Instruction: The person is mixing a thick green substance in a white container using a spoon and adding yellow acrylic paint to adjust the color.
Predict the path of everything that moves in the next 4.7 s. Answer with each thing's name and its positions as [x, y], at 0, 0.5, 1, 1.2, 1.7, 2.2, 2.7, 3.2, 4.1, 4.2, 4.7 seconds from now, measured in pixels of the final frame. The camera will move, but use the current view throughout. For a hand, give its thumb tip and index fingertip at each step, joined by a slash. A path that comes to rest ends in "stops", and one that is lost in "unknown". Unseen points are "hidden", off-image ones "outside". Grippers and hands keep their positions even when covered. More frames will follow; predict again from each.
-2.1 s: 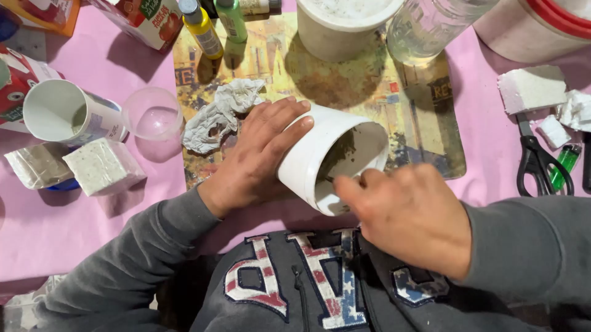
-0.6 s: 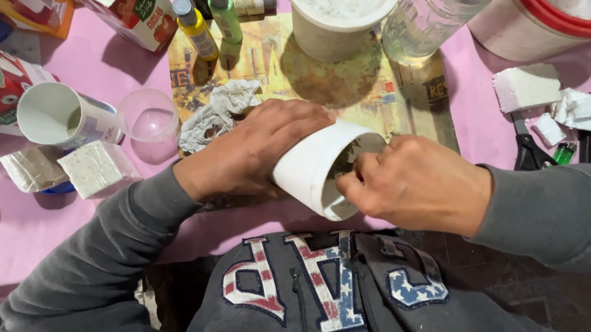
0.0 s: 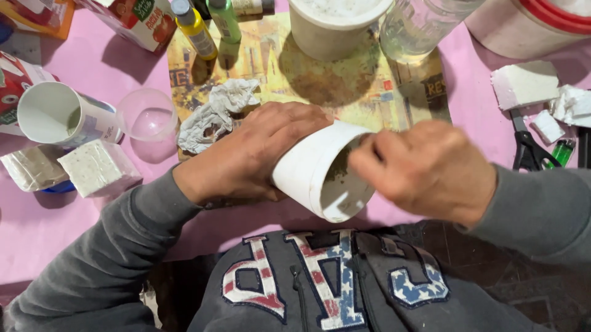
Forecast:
white plastic mixing container: [325, 171] [332, 176] [331, 171] [332, 172] [309, 161] [315, 170] [313, 162] [308, 158] [308, 155] [307, 154] [305, 168]
left hand: [291, 193]/[327, 122] [301, 190]/[332, 129] [293, 198]/[329, 127] [296, 197]/[329, 126] [281, 204]/[276, 114] [288, 206]/[282, 124] [285, 205]/[276, 118] [288, 203]/[275, 117] [291, 201]/[269, 119] [296, 202]/[269, 115] [282, 228]/[264, 129]
right hand: [366, 163]/[376, 151] [393, 172]/[379, 164] [396, 171]/[394, 168] [369, 195]/[364, 180] [391, 172]/[410, 184] [391, 180]/[401, 176] [392, 182]/[406, 181] [402, 179]/[419, 184] [390, 181]/[403, 180] [397, 179]/[410, 180] [397, 180]/[410, 185]

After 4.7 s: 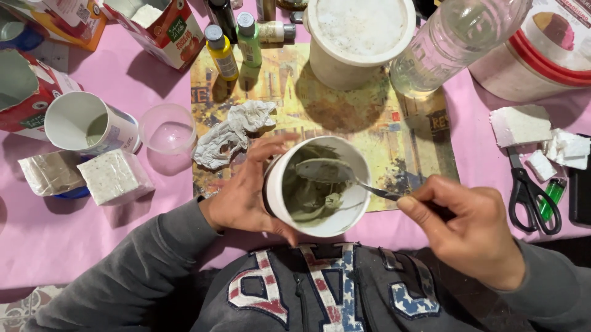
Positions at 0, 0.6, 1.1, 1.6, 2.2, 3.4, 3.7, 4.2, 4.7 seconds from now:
white plastic mixing container: [318, 186] [313, 192] [319, 182] [316, 178] [316, 181] [314, 167] [315, 167] [323, 172] [322, 176]
metal spoon: [358, 183] [354, 196] [343, 172] [334, 162] hidden [317, 165] [329, 177] hidden hidden
left hand: [291, 243]/[283, 148] [293, 240]/[302, 147] [301, 225]/[295, 141] [304, 218]/[287, 136] [302, 196]/[293, 141] [308, 169]/[280, 144] [302, 171]/[281, 134] [305, 184]/[302, 142] [308, 195]/[305, 139]
right hand: [404, 203]/[416, 209] [397, 216]/[410, 216] [385, 194]/[409, 197] [378, 180]/[374, 177] [379, 180]/[371, 178] [348, 179]/[340, 172] [357, 194]/[356, 192] [387, 201]/[374, 198] [374, 181]/[372, 183]

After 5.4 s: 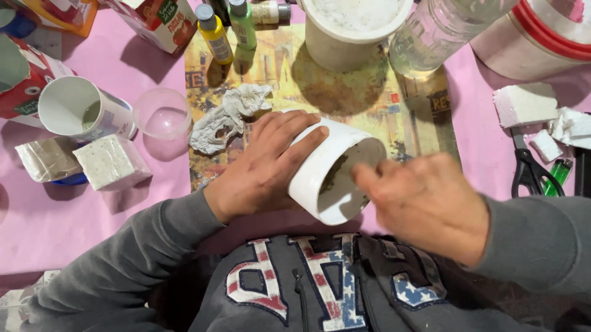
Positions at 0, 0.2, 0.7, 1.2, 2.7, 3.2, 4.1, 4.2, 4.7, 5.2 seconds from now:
white plastic mixing container: [334, 170] [334, 168] [339, 166] [332, 162] [327, 169] [315, 153] [297, 133] stops
metal spoon: hidden hidden [353, 185] hidden hidden [318, 132] stops
yellow acrylic paint bottle: [214, 35] [214, 35] [214, 35] [214, 35] [214, 35] [214, 35] [212, 37] [224, 30] [257, 73] [305, 185]
left hand: [312, 200]/[324, 131] [316, 198]/[319, 128] [315, 204]/[323, 122] [300, 201]/[321, 111] [300, 205]/[319, 123] [296, 206]/[300, 109] [185, 94]/[225, 84] [200, 79]/[207, 66] [275, 101]/[245, 52] [304, 226]/[288, 173]
right hand: [391, 180]/[372, 179] [406, 186]/[388, 180] [383, 192]/[387, 192] [372, 176]/[376, 174] [380, 177]/[374, 172] [382, 75]/[409, 50] [206, 44]/[199, 12] [213, 28]/outside [251, 21]/outside [348, 162]/[327, 122]

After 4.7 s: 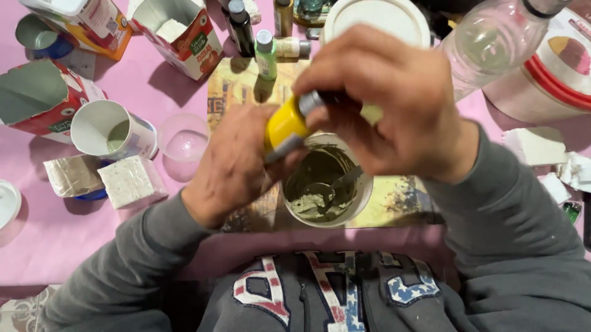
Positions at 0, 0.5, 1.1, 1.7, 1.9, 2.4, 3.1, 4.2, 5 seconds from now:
white plastic mixing container: [326, 183] [326, 183] [326, 183] [326, 183] [326, 183] [318, 202] [319, 205] [313, 200] [310, 200]
yellow acrylic paint bottle: [288, 127] [320, 224] [340, 262] [427, 189] [424, 190] [432, 194] [407, 176] [376, 165] [366, 175]
left hand: [302, 152]/[282, 114] [320, 264]/[311, 217] [346, 311]/[352, 263] [292, 242]/[268, 166] [305, 254]/[294, 149] [310, 246]/[302, 168] [307, 254]/[312, 168] [307, 252]/[304, 161] [303, 252]/[306, 161]
right hand: [301, 112]/[304, 85] [369, 222]/[352, 185] [404, 256]/[340, 232] [443, 210]/[410, 161] [417, 213]/[430, 162] [428, 239]/[433, 165] [385, 209]/[398, 143] [360, 189]/[370, 130] [341, 194]/[356, 143]

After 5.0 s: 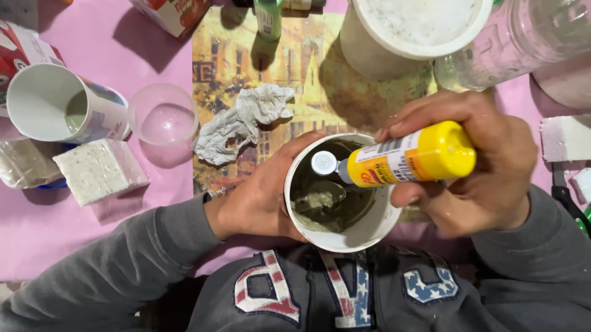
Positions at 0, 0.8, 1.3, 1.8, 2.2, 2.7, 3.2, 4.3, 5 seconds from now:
white plastic mixing container: [343, 193] [342, 192] [358, 205] [358, 205] [358, 205] [358, 205] [358, 205] [350, 190] [350, 194]
metal spoon: [331, 193] [331, 193] [331, 193] [331, 193] [331, 193] [360, 174] [364, 203] [366, 200] [357, 193]
yellow acrylic paint bottle: [408, 159] [400, 137] [420, 99] [454, 109] [441, 121] outside outside [235, 28] [235, 28]
left hand: [318, 241]/[323, 133] [318, 242]/[321, 137] [310, 269]/[315, 123] [483, 191]/[539, 24] [480, 175]/[567, 56] outside [223, 7]/outside [326, 212]/[325, 154] [327, 220]/[333, 164]
right hand: [388, 189]/[414, 121] [399, 162]/[411, 101] [487, 68]/[421, 84] [552, 120]/[443, 42] [503, 135]/[414, 104] [362, 171]/[364, 141] [374, 197]/[366, 184] [384, 230]/[379, 207] [381, 223]/[369, 201]

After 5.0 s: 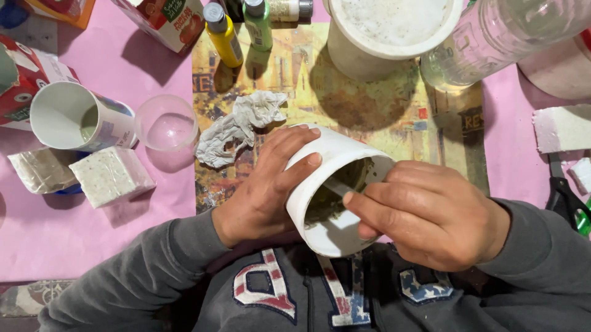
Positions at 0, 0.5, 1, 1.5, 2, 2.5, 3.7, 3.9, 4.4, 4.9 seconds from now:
metal spoon: [336, 187] [352, 173] [362, 177] [361, 208] [376, 187] [359, 225] [358, 196] [341, 219] [362, 212] [339, 217]
left hand: [324, 219]/[319, 162] [325, 217]/[318, 150] [324, 217]/[321, 157] [325, 217]/[320, 156] [327, 218]/[319, 158] [328, 216]/[320, 159] [324, 204]/[316, 165] [324, 205]/[317, 166] [325, 205]/[320, 161] [325, 210]/[319, 160]
right hand: [370, 220]/[353, 196] [385, 208]/[374, 181] [382, 209]/[378, 188] [384, 228]/[384, 215] [406, 205]/[400, 188] [406, 243]/[402, 235] [385, 220]/[376, 202] [366, 250]/[357, 231] [384, 241]/[378, 223] [362, 242]/[361, 226]

